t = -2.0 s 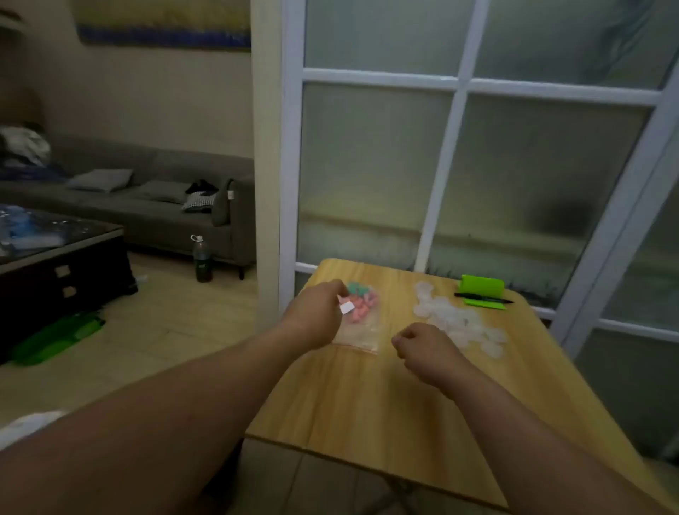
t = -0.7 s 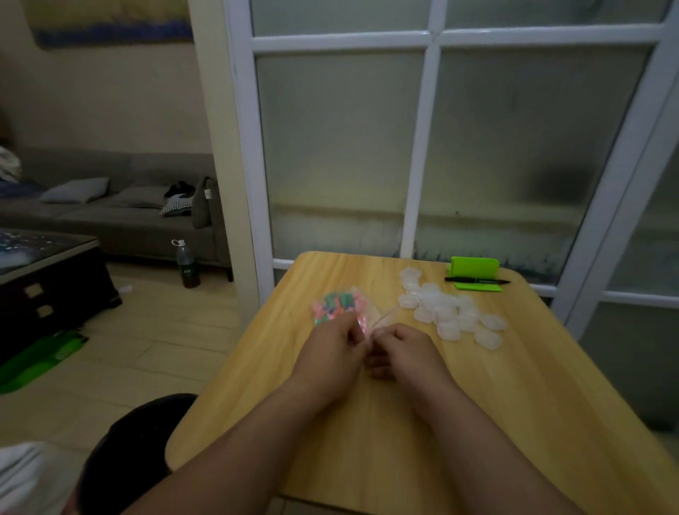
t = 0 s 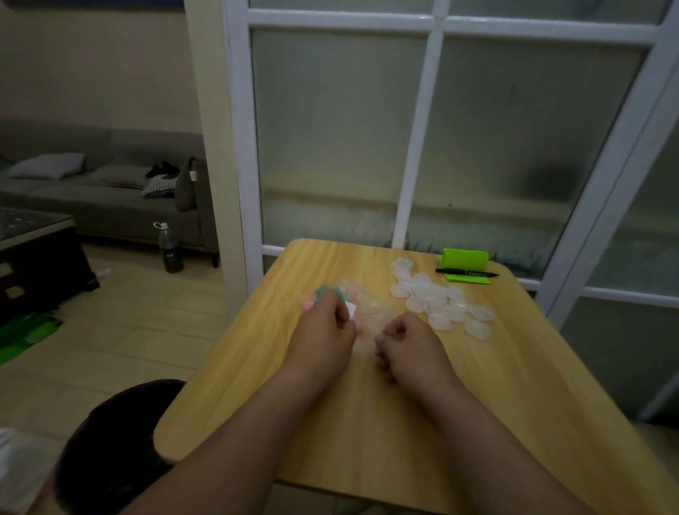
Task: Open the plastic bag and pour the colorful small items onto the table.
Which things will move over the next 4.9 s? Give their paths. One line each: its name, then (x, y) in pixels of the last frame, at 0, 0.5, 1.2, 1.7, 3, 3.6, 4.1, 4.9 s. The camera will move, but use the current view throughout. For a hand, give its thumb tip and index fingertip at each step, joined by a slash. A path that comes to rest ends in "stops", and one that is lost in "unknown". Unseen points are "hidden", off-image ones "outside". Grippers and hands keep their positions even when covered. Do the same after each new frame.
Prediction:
clear plastic zip bag: (355, 310) (366, 318) (356, 330) (355, 323) (347, 324) (349, 317) (346, 317) (350, 309)
pile of colorful foam earplugs: (331, 297) (361, 324) (337, 321) (331, 316) (341, 343) (346, 335) (344, 334) (345, 326)
left hand: (348, 320)/(345, 322) (349, 296)/(346, 283) (312, 287)/(301, 286) (320, 271)/(324, 283) (321, 306)/(324, 309) (321, 317)/(321, 311) (327, 307)/(321, 307) (332, 309)/(339, 307)
right hand: (382, 338)/(388, 339) (395, 319)/(413, 320) (406, 297)/(384, 324) (405, 315)/(387, 305) (360, 329)/(349, 334) (358, 326)/(347, 314) (342, 328)/(343, 327) (349, 328)/(341, 333)

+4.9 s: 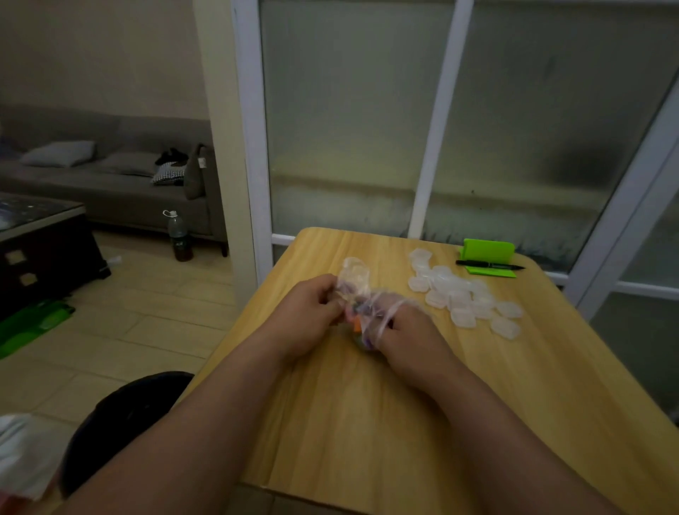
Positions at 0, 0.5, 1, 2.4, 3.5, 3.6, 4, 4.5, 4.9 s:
clear plastic zip bag: (367, 304) (369, 305) (360, 302) (329, 280) (329, 284) (331, 285) (335, 290) stops
pile of colorful foam earplugs: (362, 322) (368, 322) (357, 324) (343, 300) (343, 304) (342, 306) (339, 308) (348, 309) (354, 309)
left hand: (347, 304)/(355, 301) (347, 294)/(350, 304) (328, 288)/(332, 293) (289, 269)/(293, 272) (289, 268)/(296, 282) (301, 266)/(306, 280) (301, 273)/(304, 286) stops
right hand: (366, 324)/(357, 330) (362, 313)/(366, 320) (359, 318)/(357, 320) (333, 301)/(338, 301) (330, 304)/(338, 315) (327, 305)/(331, 314) (328, 313)/(334, 319) (334, 312)/(338, 316) (345, 309)/(346, 310)

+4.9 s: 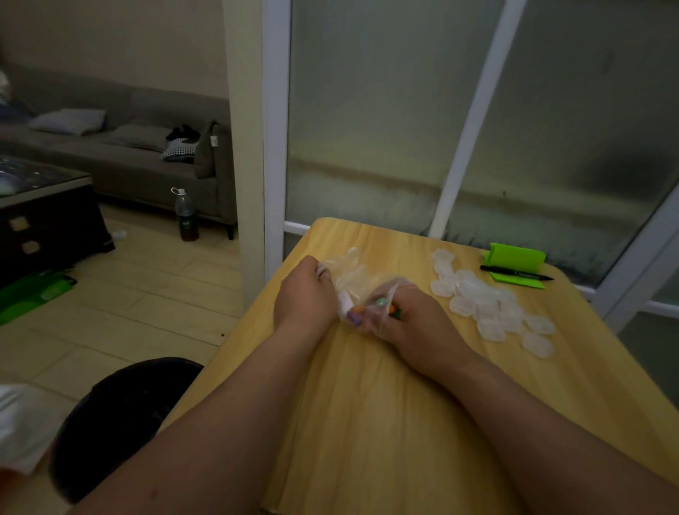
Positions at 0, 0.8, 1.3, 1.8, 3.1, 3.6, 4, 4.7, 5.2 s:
clear plastic zip bag: (359, 292) (361, 290) (360, 289) (361, 290) (375, 285) (369, 282) (374, 283) (374, 288) (371, 290)
pile of colorful foam earplugs: (376, 311) (397, 330) (401, 337) (394, 324) (384, 310) (378, 315) (377, 316) (376, 320) (373, 322)
left hand: (319, 269)/(321, 284) (310, 266)/(314, 281) (310, 267)/(314, 279) (311, 269)/(315, 282) (358, 270)/(377, 279) (344, 280)/(337, 298) (349, 283)/(350, 285) (348, 278)/(345, 282) (345, 275)/(346, 279)
right hand: (366, 311)/(367, 312) (388, 338)/(389, 318) (414, 316)/(411, 305) (399, 358)/(406, 357) (371, 308)/(367, 298) (365, 301)/(355, 301) (366, 308)/(363, 291) (364, 319)/(365, 306) (371, 315)/(367, 306)

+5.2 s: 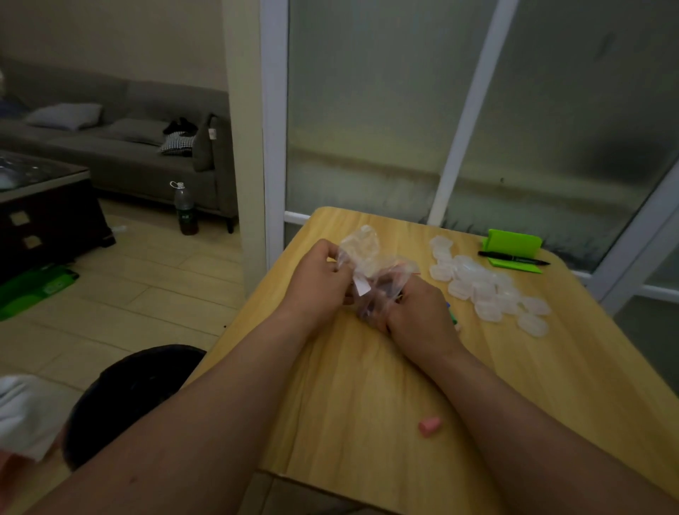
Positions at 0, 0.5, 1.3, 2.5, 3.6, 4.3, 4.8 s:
clear plastic zip bag: (371, 273) (350, 264) (333, 265) (330, 269) (325, 268) stops
pile of colorful foam earplugs: (373, 304) (363, 305) (365, 299) (377, 317) (378, 310) (388, 318) (424, 322)
left hand: (346, 259)/(347, 262) (317, 259)/(318, 258) (305, 252)/(309, 256) (294, 253)/(298, 256) (286, 254)/(287, 254) (287, 251)/(296, 256) (290, 252)/(296, 253)
right hand: (372, 297)/(367, 289) (369, 294)/(357, 297) (352, 298)/(355, 309) (356, 324)/(362, 322) (382, 293)/(382, 293) (394, 292)/(395, 287) (417, 277)/(402, 276)

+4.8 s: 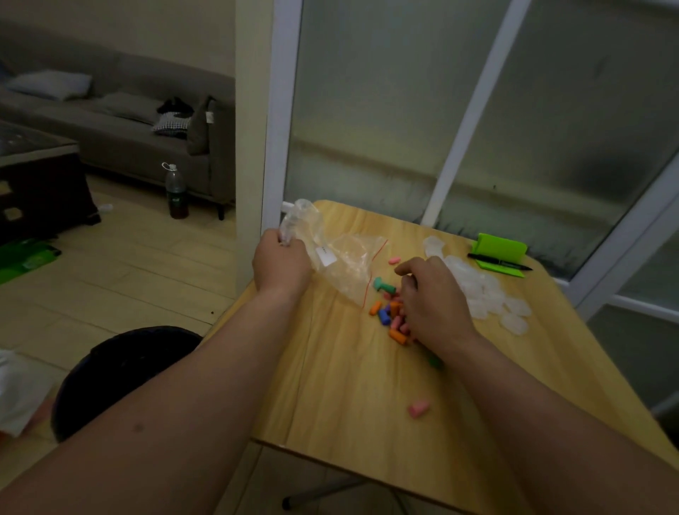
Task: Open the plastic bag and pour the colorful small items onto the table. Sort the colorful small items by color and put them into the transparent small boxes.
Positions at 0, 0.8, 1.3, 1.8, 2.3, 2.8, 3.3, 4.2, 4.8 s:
small transparent hinged box: (513, 324) (513, 324) (513, 324) (513, 324) (513, 324) (513, 324) (510, 320) (464, 315) (454, 336)
pink foam earplug: (419, 409) (419, 409) (419, 367) (419, 334) (429, 347) (429, 347) (429, 347) hidden hidden
left hand: (292, 241)/(298, 243) (299, 265)/(291, 230) (336, 267)/(335, 239) (360, 252)/(360, 231) (327, 237)/(332, 218) (413, 262)/(408, 202) (428, 275)/(437, 252) (466, 314)/(467, 303) (461, 343)/(467, 321)
right hand: (412, 274)/(398, 271) (441, 319)/(430, 314) (408, 413)/(415, 399) (417, 328)/(422, 326) (440, 316)/(434, 331) (561, 281)/(559, 266) (505, 323)/(518, 321) (481, 315)/(479, 300) (453, 327)/(458, 336)

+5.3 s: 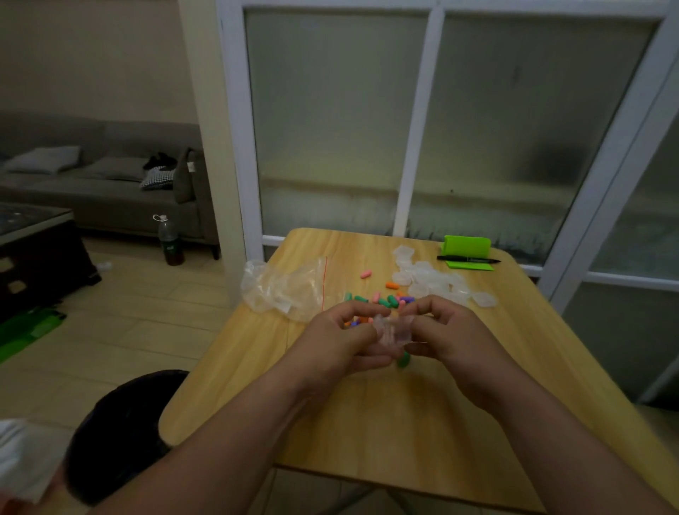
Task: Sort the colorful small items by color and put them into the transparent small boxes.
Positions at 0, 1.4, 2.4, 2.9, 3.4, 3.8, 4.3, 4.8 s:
small transparent hinged box: (392, 332) (333, 339) (342, 334) (334, 340) (333, 331) (344, 332) (347, 333) (351, 342)
pink foam earplug: hidden hidden hidden hidden (344, 338) (353, 344) stops
pink foam earplug: hidden hidden hidden hidden (375, 312) (347, 332) (350, 337) (351, 337)
left hand: (381, 332)/(390, 315) (328, 307)/(356, 330) (338, 315)/(379, 327) (348, 342)/(356, 326) (347, 336)/(361, 325) (343, 299)/(382, 318) (341, 297)/(376, 325) (351, 303)/(385, 328)
right hand: (403, 325)/(399, 322) (388, 333)/(394, 331) (346, 337)/(347, 331) (383, 332)/(375, 325) (381, 312)/(383, 309) (355, 333)/(353, 328) (378, 305)/(373, 301) (353, 355)/(353, 340)

